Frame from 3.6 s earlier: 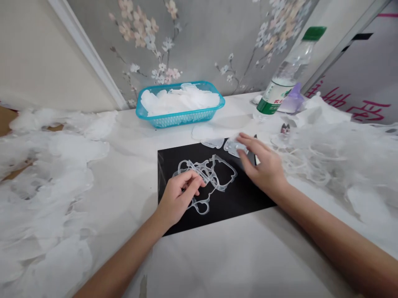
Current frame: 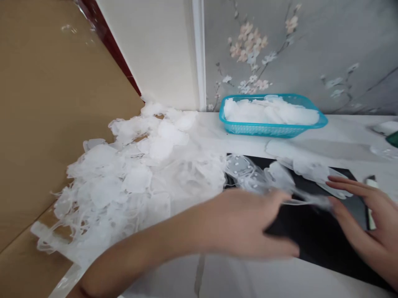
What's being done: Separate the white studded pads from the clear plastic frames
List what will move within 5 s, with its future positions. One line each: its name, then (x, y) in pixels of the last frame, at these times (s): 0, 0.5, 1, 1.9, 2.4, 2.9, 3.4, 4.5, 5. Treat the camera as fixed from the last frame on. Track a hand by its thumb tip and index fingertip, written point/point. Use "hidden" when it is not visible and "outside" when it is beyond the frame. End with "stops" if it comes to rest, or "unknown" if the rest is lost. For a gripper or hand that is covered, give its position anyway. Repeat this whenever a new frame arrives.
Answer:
clear plastic frame with studded pads: (249, 175) (247, 178) (237, 182) (251, 188) (244, 187) (251, 198) (251, 198) (265, 197) (263, 188)
white studded pad: (280, 176) (298, 182) (288, 187) (298, 210) (289, 238) (311, 225) (330, 182) (338, 166) (338, 166)
left hand: (298, 225)/(299, 195) (203, 170)/(205, 167) unknown
right hand: (332, 202)/(328, 185) (303, 209)/(291, 202) (311, 199)/(305, 186) (317, 207)/(297, 188) (298, 227)/(281, 201) (310, 203)/(302, 211) (353, 182)/(347, 184) (329, 200)/(329, 204) (344, 191)/(344, 195)

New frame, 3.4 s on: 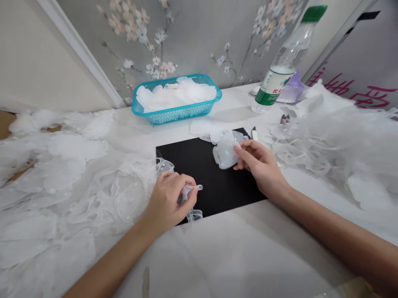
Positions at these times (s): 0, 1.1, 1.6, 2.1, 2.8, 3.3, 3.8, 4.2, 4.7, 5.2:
clear plastic frame with studded pads: (182, 192) (192, 184) (191, 177) (191, 181) (189, 179) (194, 173) (193, 178) (194, 179) (195, 188) (195, 191)
white studded pad: (226, 151) (225, 138) stops
white studded pad: hidden hidden (182, 169) (186, 171) (187, 168) (193, 162) (189, 171) (190, 171) (187, 180) (187, 182)
pale craft knife: (255, 137) (255, 137) (255, 137) (255, 137) (255, 137) (255, 137) (259, 146) (262, 133) (260, 167) (269, 186)
left hand: (192, 188)/(194, 191) (187, 188)/(187, 171) (171, 178)/(172, 175) (151, 163)/(145, 169) (171, 175)/(174, 160) (178, 181)/(183, 174) (179, 177)/(173, 174) (181, 179)/(176, 177) (191, 187)/(191, 187) (187, 192)/(192, 181)
right hand: (235, 147)/(236, 148) (226, 167)/(229, 170) (235, 156)/(237, 157) (253, 161)/(259, 166) (219, 186)/(216, 186) (247, 145)/(243, 134) (258, 151)/(253, 141) (270, 140)/(259, 135) (259, 155)/(244, 142) (228, 183)/(235, 184)

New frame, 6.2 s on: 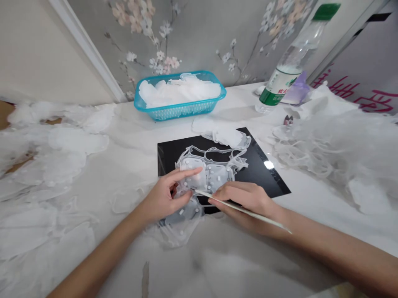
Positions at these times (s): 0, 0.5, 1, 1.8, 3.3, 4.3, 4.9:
clear plastic frame with studded pads: (198, 187) (199, 185) (199, 186) (200, 186) (200, 187) (204, 187) (209, 192)
white studded pad: (193, 174) (194, 172) (194, 173) (195, 172) (190, 171) (205, 177) (260, 134)
pale craft knife: (243, 210) (245, 212) (251, 216) (259, 213) (275, 219) (238, 193) (290, 142)
left hand: (191, 192)/(200, 170) (192, 190)/(200, 168) (192, 190)/(198, 168) (192, 194)/(200, 169) (192, 185)/(193, 162) (208, 199)/(201, 177) (197, 196)/(198, 192)
right hand: (217, 201)/(218, 208) (217, 202)/(216, 209) (223, 201)/(225, 212) (227, 201)/(229, 208) (238, 196)/(229, 197) (220, 187)/(216, 185) (277, 125)/(275, 134)

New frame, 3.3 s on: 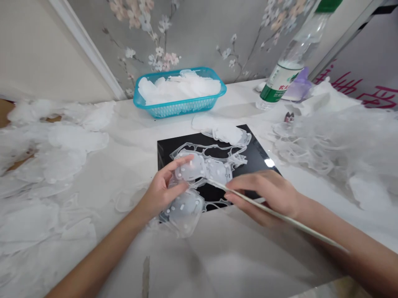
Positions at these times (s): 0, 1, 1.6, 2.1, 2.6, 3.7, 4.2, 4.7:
clear plastic frame with studded pads: (199, 184) (203, 184) (209, 189) (214, 191) (209, 196) (202, 186) (203, 186) (197, 184)
white studded pad: (190, 168) (204, 174) (260, 131) (264, 129) (240, 136) stops
pale craft knife: (274, 214) (235, 190) (288, 138) (285, 134) (234, 180) (233, 187) (232, 197) (265, 188)
left hand: (191, 182)/(193, 159) (207, 196)/(201, 174) (197, 193)/(198, 189) (190, 202)/(185, 203) (209, 197)/(200, 194) (205, 184)/(205, 184) (205, 190)/(202, 197) (195, 180)/(182, 185)
right hand: (237, 192)/(228, 193) (219, 183)/(216, 182) (277, 122)/(275, 131) (273, 122)/(270, 125) (216, 191)/(217, 177) (212, 191)/(212, 184) (213, 191)/(209, 191) (235, 173)/(221, 161)

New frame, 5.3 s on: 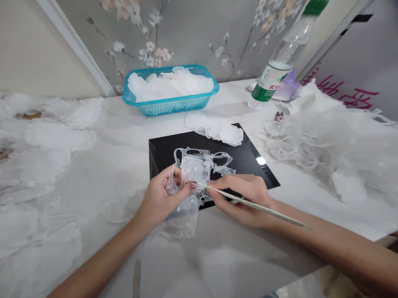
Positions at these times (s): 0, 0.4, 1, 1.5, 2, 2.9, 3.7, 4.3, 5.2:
clear plastic frame with studded pads: (194, 182) (196, 181) (196, 182) (196, 179) (193, 180) (199, 176) stops
pale craft knife: (252, 205) (246, 212) (237, 204) (236, 197) (238, 186) (259, 178) (253, 175) stops
left hand: (192, 184)/(181, 187) (189, 186)/(183, 187) (191, 180)/(178, 185) (189, 178)/(177, 184) (187, 181)/(178, 185) (195, 190)/(204, 179) (196, 193)/(203, 181) (195, 193)/(202, 184) (194, 195)/(210, 183)
right hand: (215, 191)/(212, 194) (213, 193)/(209, 201) (210, 189)/(210, 198) (209, 187)/(206, 193) (211, 184)/(210, 189) (224, 179)/(224, 186) (222, 179)/(222, 183) (229, 179)/(225, 183) (223, 179)/(223, 183)

